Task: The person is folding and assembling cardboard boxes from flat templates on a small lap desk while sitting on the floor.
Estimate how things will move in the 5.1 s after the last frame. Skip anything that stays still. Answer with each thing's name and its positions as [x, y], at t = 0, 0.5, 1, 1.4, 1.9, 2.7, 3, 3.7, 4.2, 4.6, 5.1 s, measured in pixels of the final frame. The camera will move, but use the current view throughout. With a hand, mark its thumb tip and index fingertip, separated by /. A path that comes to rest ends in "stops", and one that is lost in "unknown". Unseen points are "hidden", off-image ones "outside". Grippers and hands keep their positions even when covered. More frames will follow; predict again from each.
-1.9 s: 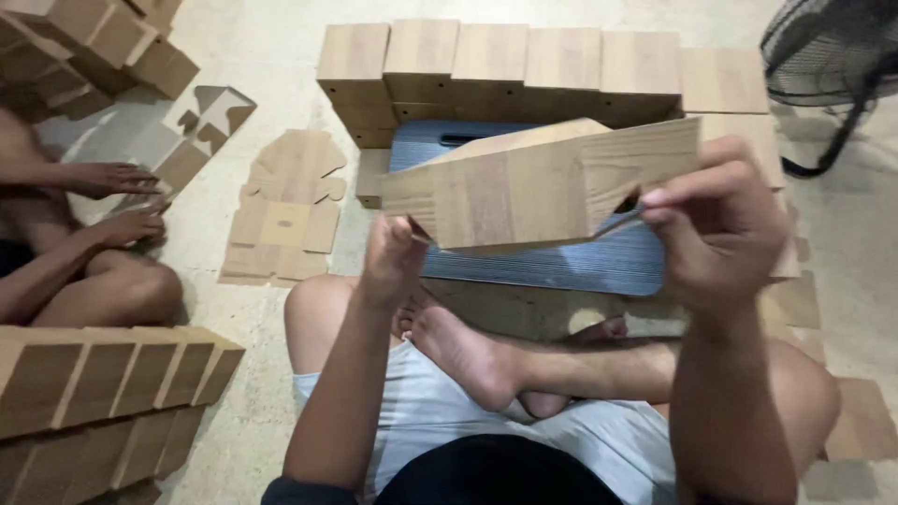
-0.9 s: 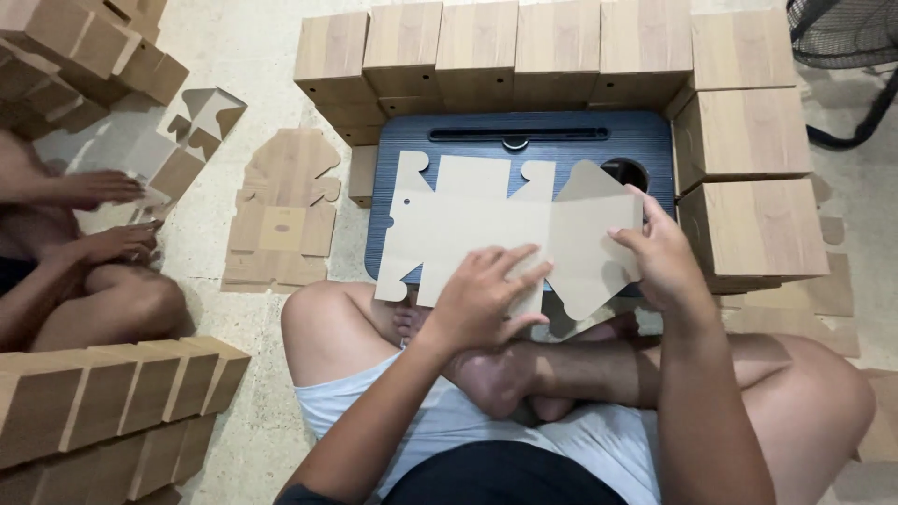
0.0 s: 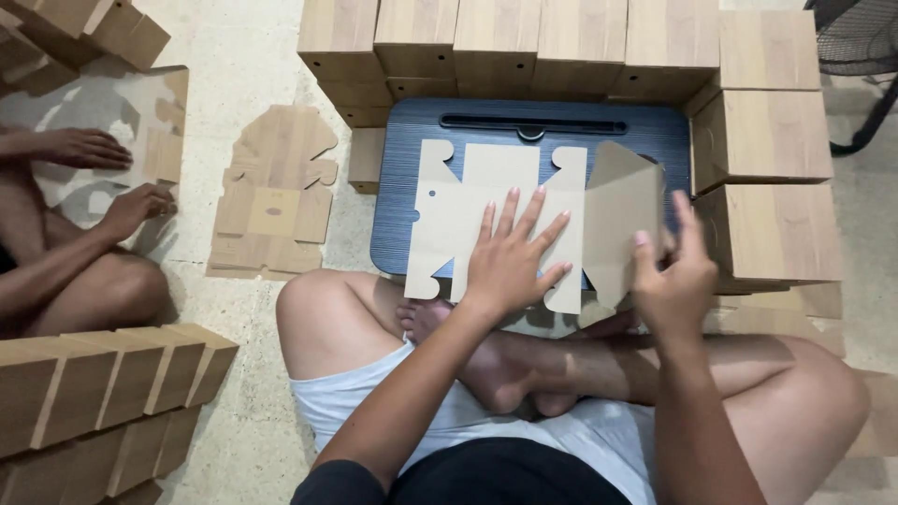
wood-print cardboard box template: [533, 227] [518, 226] [516, 226] [516, 227] [514, 227] [523, 230] [543, 227] [528, 224] stops
left hand: [572, 265]/[567, 216] [509, 223]/[496, 174] [540, 244]/[528, 198] [542, 249]/[529, 199] [543, 246]/[529, 196] [455, 227]/[440, 192] [470, 256]/[461, 218] [514, 244]/[499, 200] [540, 255]/[530, 216] [537, 256]/[526, 213] [531, 262]/[493, 211]
right hand: [642, 240]/[680, 192] [524, 269]/[557, 208] [523, 274]/[550, 215] [528, 283]/[563, 233] [538, 263]/[562, 223] [551, 282]/[576, 224] [654, 239]/[631, 268] [502, 301]/[512, 246] [532, 275]/[560, 226] [534, 272]/[566, 224] [558, 259]/[581, 218]

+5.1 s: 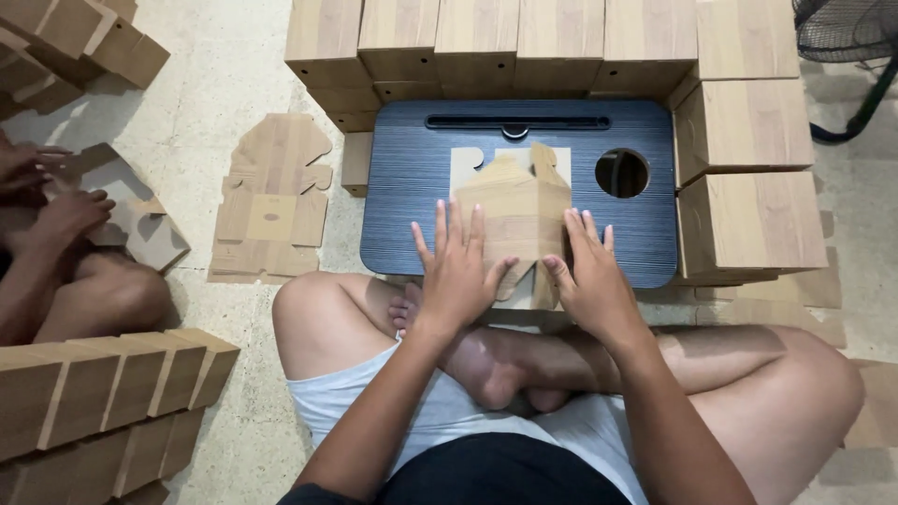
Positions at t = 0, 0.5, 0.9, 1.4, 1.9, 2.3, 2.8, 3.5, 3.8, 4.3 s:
wood-print cardboard box template: [514, 224] [531, 229] [527, 229] [527, 229] [547, 229] stops
left hand: [517, 258]/[479, 210] [558, 280]/[539, 225] [527, 268]/[521, 229] [450, 216]/[434, 196] [529, 267]/[517, 223] [547, 315]/[508, 264] [542, 255]/[502, 212] [543, 245]/[500, 201] [553, 300]/[498, 239] [543, 245]/[496, 198]
right hand: [542, 254]/[566, 214] [590, 255]/[616, 195] [541, 253]/[534, 215] [542, 256]/[533, 216] [530, 253]/[534, 206] [521, 249]/[521, 210] stops

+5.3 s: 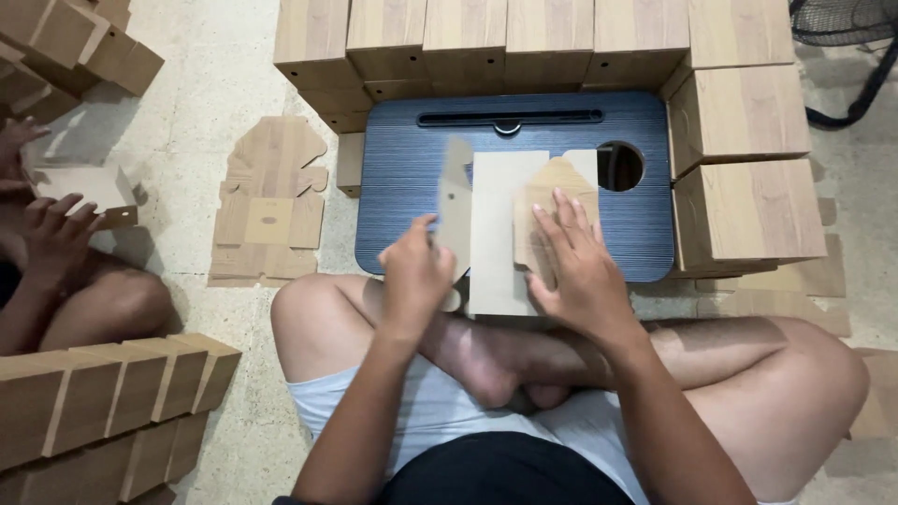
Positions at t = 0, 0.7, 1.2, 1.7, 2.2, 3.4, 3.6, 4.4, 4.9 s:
wood-print cardboard box template: [522, 231] [503, 230] [505, 224] [503, 226] [503, 223] [502, 223] [499, 224] [515, 222] [518, 219]
left hand: [438, 253]/[434, 219] [490, 277]/[492, 232] [556, 280]/[546, 233] [542, 258]/[538, 237] [543, 254]/[540, 232] [542, 255]/[540, 232] [543, 254]/[540, 231] [499, 263]/[505, 230] [512, 261]/[509, 230]
right hand: [532, 279]/[533, 210] [586, 284]/[602, 234] [600, 273]/[583, 239] [592, 265]/[598, 219] [593, 261]/[599, 213] [571, 264]/[586, 205] [583, 258]/[592, 208] [568, 314]/[543, 245] [548, 269]/[554, 233]

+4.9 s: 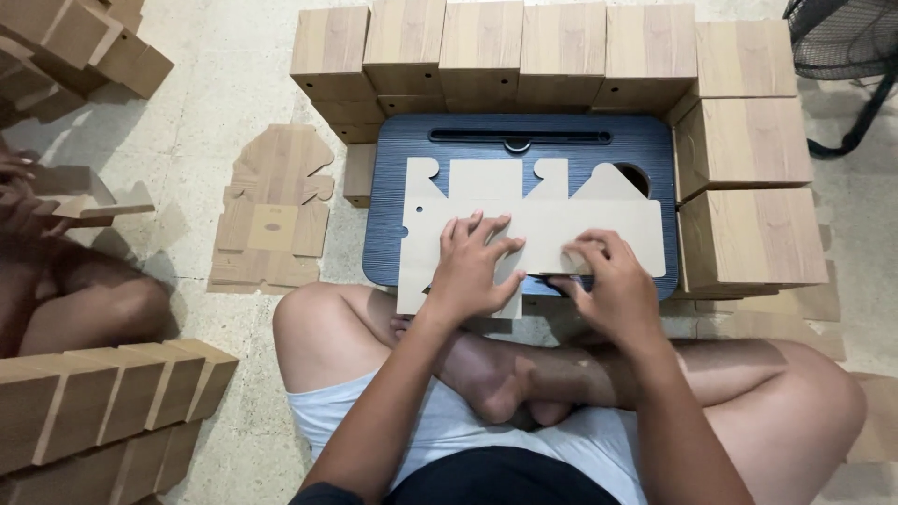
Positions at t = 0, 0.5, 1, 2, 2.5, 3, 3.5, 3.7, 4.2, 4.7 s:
left hand: [522, 276]/[520, 246] [530, 268]/[519, 244] [532, 270]/[520, 243] [471, 257]/[480, 236] [467, 266]/[478, 244] [491, 274]/[476, 218] [473, 265]/[468, 212] [475, 268]/[464, 210] [479, 271]/[468, 219] [481, 272]/[468, 216]
right hand: [558, 286]/[565, 250] [560, 278]/[584, 215] [550, 277]/[585, 208] [552, 304]/[571, 305] [551, 304]/[517, 274] [507, 274]/[542, 215] [533, 274]/[545, 215] [518, 280]/[545, 212] [524, 277]/[545, 213] [525, 270]/[543, 210]

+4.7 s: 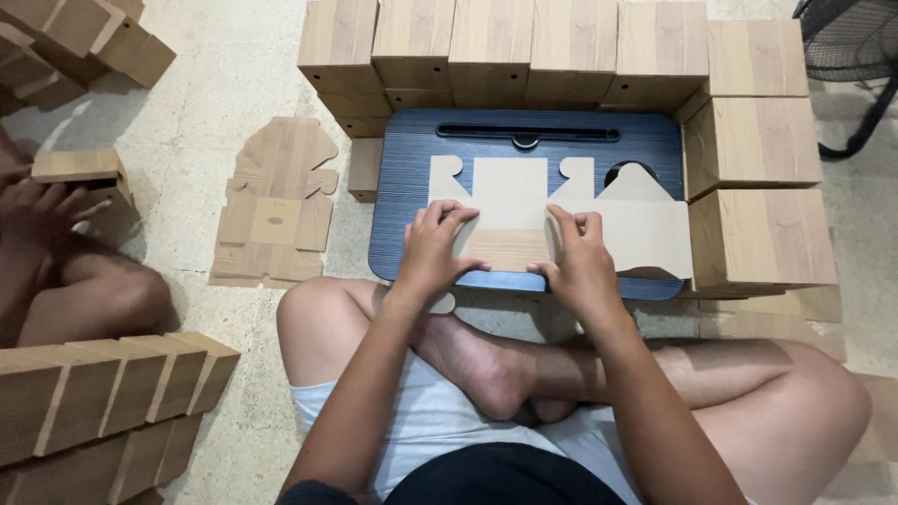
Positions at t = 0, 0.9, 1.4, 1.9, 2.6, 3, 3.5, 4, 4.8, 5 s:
left hand: [488, 269]/[476, 213] [477, 265]/[476, 217] [429, 253]/[436, 239] [433, 253]/[418, 216] [441, 265]/[431, 213] [451, 271]/[463, 243] [497, 287]/[477, 265] [538, 317]/[499, 256] [521, 310]/[496, 254] [525, 311]/[498, 254]
right hand: [533, 268]/[552, 208] [538, 268]/[549, 219] [466, 312]/[461, 266] [449, 265]/[472, 247] [450, 269]/[470, 248] [473, 279]/[477, 266] [572, 310]/[590, 294] [565, 265]/[583, 273] [581, 262]/[604, 262] [570, 262]/[588, 272]

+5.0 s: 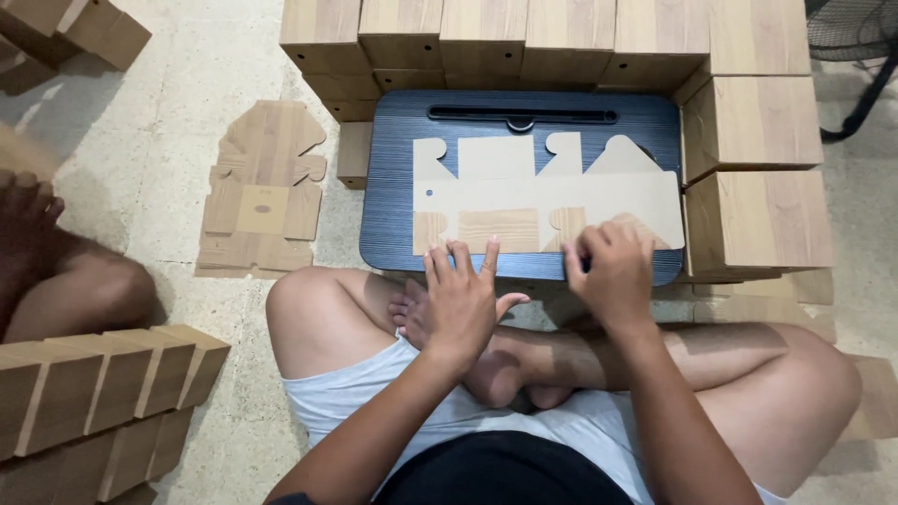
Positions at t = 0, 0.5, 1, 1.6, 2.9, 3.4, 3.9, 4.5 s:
wood-print cardboard box template: [542, 212] [541, 212] [542, 212] [547, 215] [537, 229] [502, 229] [483, 224] [487, 228]
left hand: [521, 298]/[493, 240] [524, 300]/[494, 243] [518, 301]/[493, 242] [444, 233]/[448, 189] [494, 294]/[499, 267] [539, 313]/[524, 258] [547, 274]/[527, 222] [574, 303]/[570, 253]
right hand: [566, 248]/[584, 257] [550, 258]/[570, 262] [570, 250]/[595, 259] [597, 259]/[632, 225] [627, 225]/[626, 211] [641, 244]/[640, 216] [584, 318]/[574, 256] [587, 250]/[631, 193]

